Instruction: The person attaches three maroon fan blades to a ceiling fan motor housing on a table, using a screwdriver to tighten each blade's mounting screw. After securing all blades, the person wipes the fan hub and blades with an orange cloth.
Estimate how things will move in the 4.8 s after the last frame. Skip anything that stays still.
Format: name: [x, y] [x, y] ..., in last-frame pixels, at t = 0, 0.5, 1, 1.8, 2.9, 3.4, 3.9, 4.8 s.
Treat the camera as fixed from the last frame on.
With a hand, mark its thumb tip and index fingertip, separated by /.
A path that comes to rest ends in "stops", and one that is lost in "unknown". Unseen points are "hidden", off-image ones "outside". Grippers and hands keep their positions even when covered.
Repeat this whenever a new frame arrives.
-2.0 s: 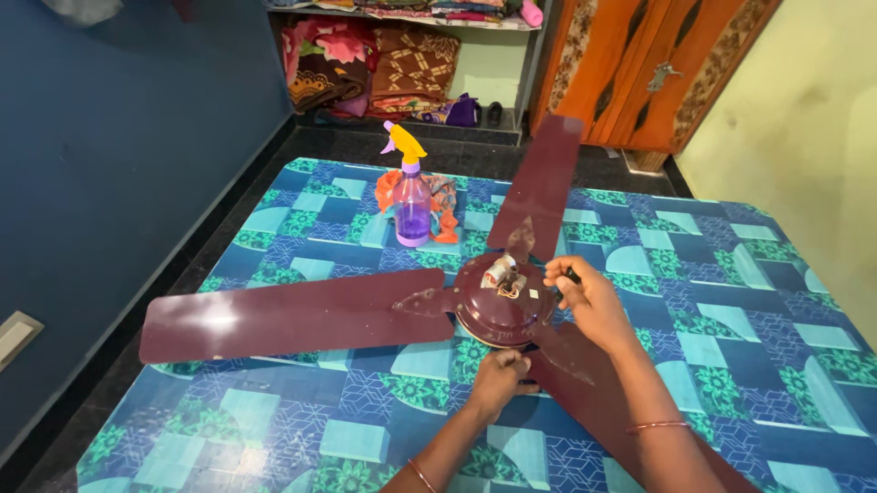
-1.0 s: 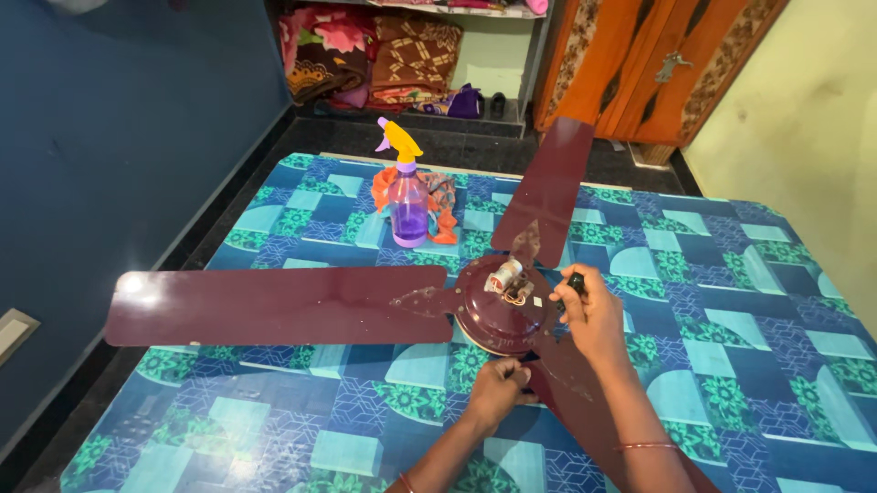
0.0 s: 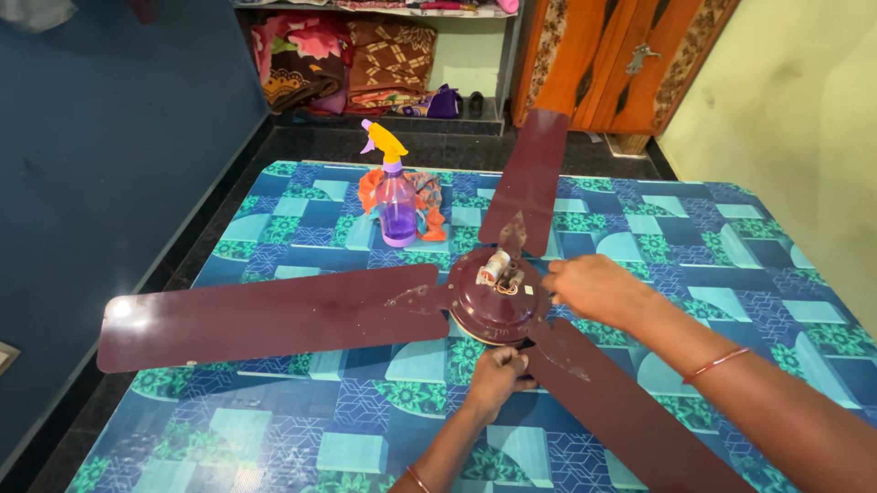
black-handled screwdriver: [552, 296] [561, 292] [560, 290] [578, 297] [561, 292] [566, 295] [570, 297] [588, 300]
left hand: [524, 356]/[526, 369] [529, 357]/[527, 367] [526, 353]/[526, 366] [529, 353]/[528, 365] [528, 353]/[529, 365] [527, 353]/[525, 365] [531, 355]/[527, 369] [535, 348]/[529, 349]
right hand: [558, 297]/[560, 292] [572, 287]/[568, 283] [570, 294]/[567, 289] [585, 299]/[593, 296] [577, 295]/[577, 296] [569, 294]/[576, 296] [575, 294]/[581, 294] [570, 270]/[564, 261]

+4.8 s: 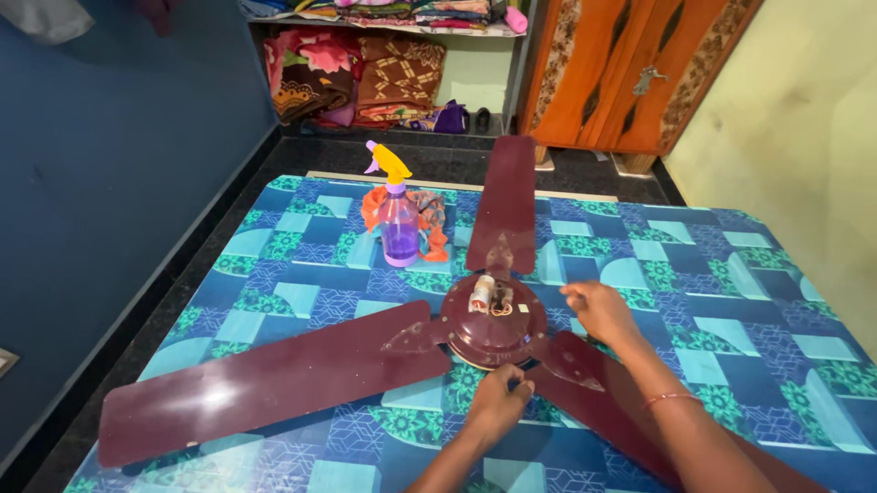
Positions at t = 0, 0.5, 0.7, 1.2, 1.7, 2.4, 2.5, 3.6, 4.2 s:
maroon three-blade ceiling fan: [493, 322] [479, 313] [469, 312] [480, 310] [489, 322] [489, 322] [498, 328] [491, 327] [490, 325]
orange cloth: [421, 220] [421, 220] [409, 212] [425, 204] [493, 201] [597, 288] [574, 333] [556, 328] [502, 346]
left hand: [531, 383]/[525, 383] [465, 340]/[467, 325] [467, 343]/[467, 325] [477, 347]/[474, 322] [496, 285]/[479, 255] [542, 290]/[532, 237] [532, 326]/[507, 267] [490, 373]/[459, 305] [454, 367]/[436, 317]
right hand: [569, 301]/[563, 291] [456, 236]/[449, 229] [426, 248]/[419, 247] [460, 196]/[446, 179] [670, 111]/[641, 50] [632, 278]/[624, 222] [577, 322]/[582, 275] [541, 334]/[533, 312] [453, 355]/[441, 343]

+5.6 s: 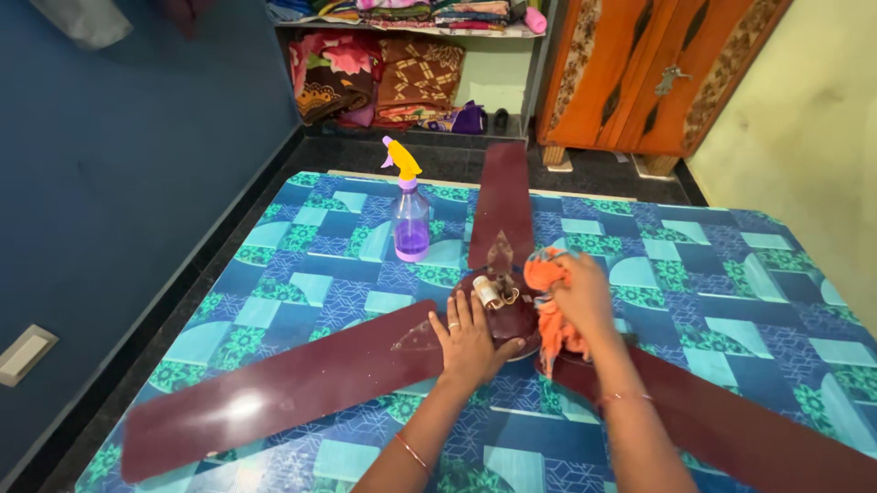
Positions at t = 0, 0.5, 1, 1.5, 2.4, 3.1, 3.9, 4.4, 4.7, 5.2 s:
orange cloth: [554, 304] [566, 348] [518, 314] [524, 298] [560, 330] [570, 290] [519, 260] [537, 284] [548, 297] [588, 308]
left hand: [522, 343]/[469, 291] [521, 350]/[477, 295] [503, 353]/[473, 299] [519, 347]/[476, 298] [512, 353]/[477, 298] stops
right hand: [557, 284]/[555, 261] [558, 331]/[544, 321] [491, 277]/[488, 264] [485, 290]/[473, 275] [524, 312]/[528, 288] [577, 281]/[576, 253] [514, 265]/[511, 257] [542, 276]/[540, 269] [549, 288]/[549, 283] [595, 292]/[609, 275]

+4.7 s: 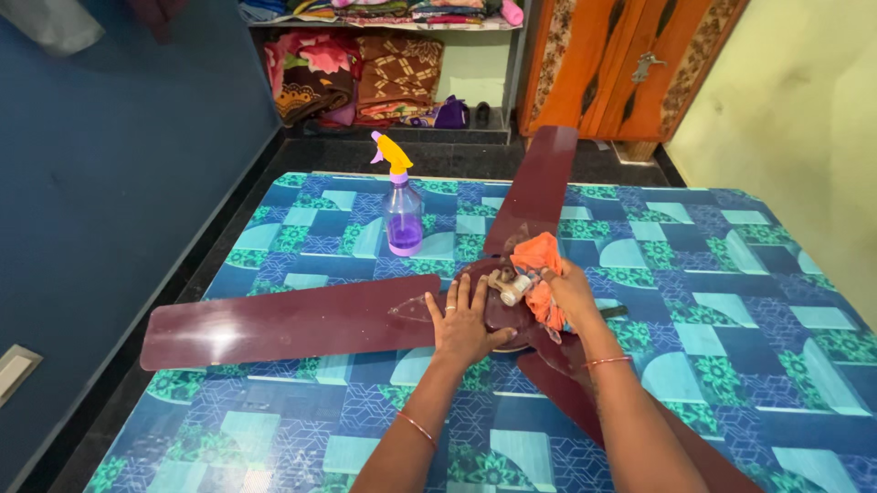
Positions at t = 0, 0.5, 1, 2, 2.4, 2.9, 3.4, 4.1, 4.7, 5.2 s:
orange cloth: [544, 279] [584, 287] [583, 342] [574, 348] [687, 397] [600, 372] [452, 325] [482, 361] [487, 372] [519, 392]
left hand: [513, 335]/[480, 278] [513, 333]/[474, 280] [516, 338]/[483, 278] [520, 334]/[479, 278] [523, 333]/[478, 278] [472, 376]/[438, 294] [430, 365]/[401, 289] [441, 389]/[401, 302] [434, 366]/[419, 301] [418, 359]/[423, 302]
right hand: [545, 271]/[543, 267] [590, 271]/[603, 254] [565, 367]/[547, 355] [546, 365]/[541, 332] [689, 381]/[678, 362] [515, 341]/[523, 307] [451, 295]/[441, 265] [494, 359]/[474, 351] [467, 387]/[454, 363] [490, 400]/[485, 381]

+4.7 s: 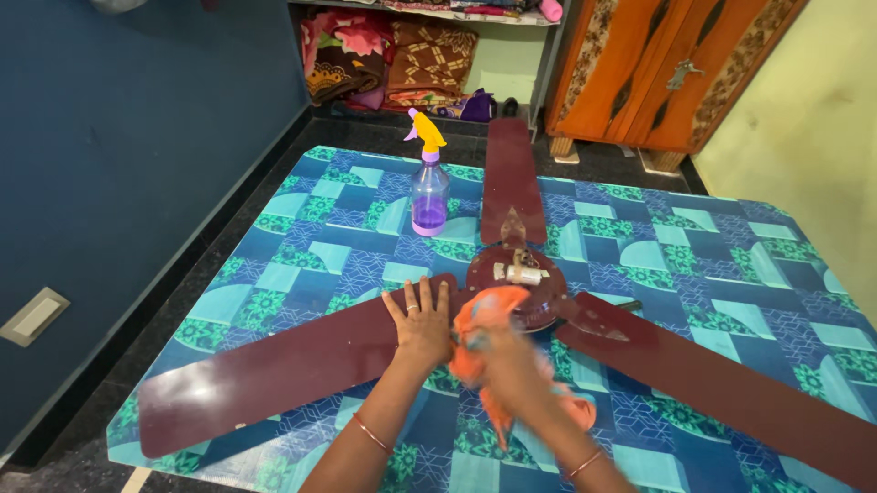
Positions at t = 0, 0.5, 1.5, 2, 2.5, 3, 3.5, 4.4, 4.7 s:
orange cloth: [502, 353] [530, 377] [630, 367] [693, 395] [624, 362] [685, 398] [541, 292] [447, 303] [408, 309]
left hand: [448, 343]/[441, 279] [434, 335]/[444, 281] [548, 342]/[558, 297] [552, 340]/[564, 309] [556, 346]/[566, 309] [558, 347]/[566, 310] [487, 301]/[475, 279] [340, 341]/[337, 345] [313, 332]/[316, 334]
right hand: [481, 365]/[470, 341] [500, 382]/[497, 363] [620, 389]/[623, 345] [635, 413]/[670, 375] [574, 362]/[583, 334] [682, 357]/[683, 338] [534, 281]/[528, 259] [427, 309]/[428, 282] [372, 318]/[369, 288]

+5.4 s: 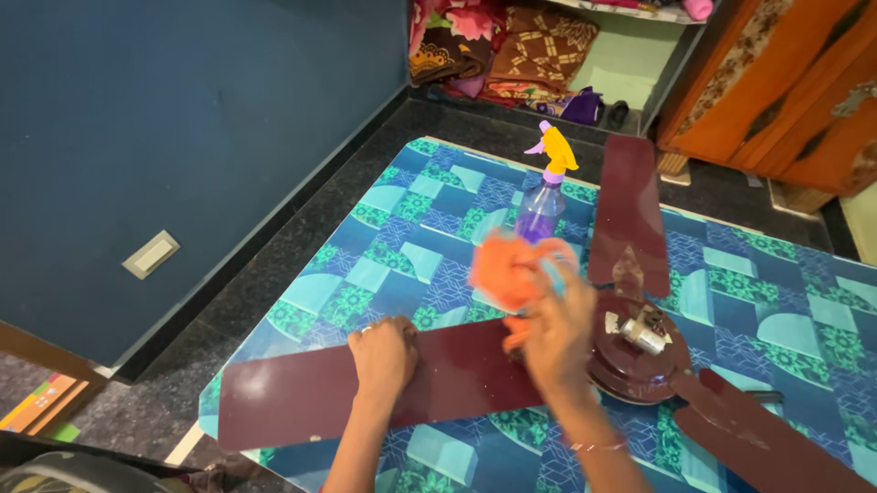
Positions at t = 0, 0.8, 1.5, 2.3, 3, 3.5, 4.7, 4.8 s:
orange cloth: [518, 281] [496, 335] [537, 264] [307, 355] [435, 336] [512, 342] [729, 338] [690, 354]
left hand: [408, 331]/[410, 334] [397, 334]/[405, 311] [315, 330]/[287, 311] [243, 324]/[255, 324] [255, 314]/[240, 313] [343, 296]/[302, 287] [652, 360]/[632, 299] [662, 358]/[639, 298]
right hand: [539, 311]/[529, 273] [463, 342]/[462, 309] [560, 263]/[558, 235] [281, 376]/[266, 340] [433, 341]/[422, 320] [520, 341]/[506, 318] [797, 310]/[790, 295] [708, 312]/[704, 298]

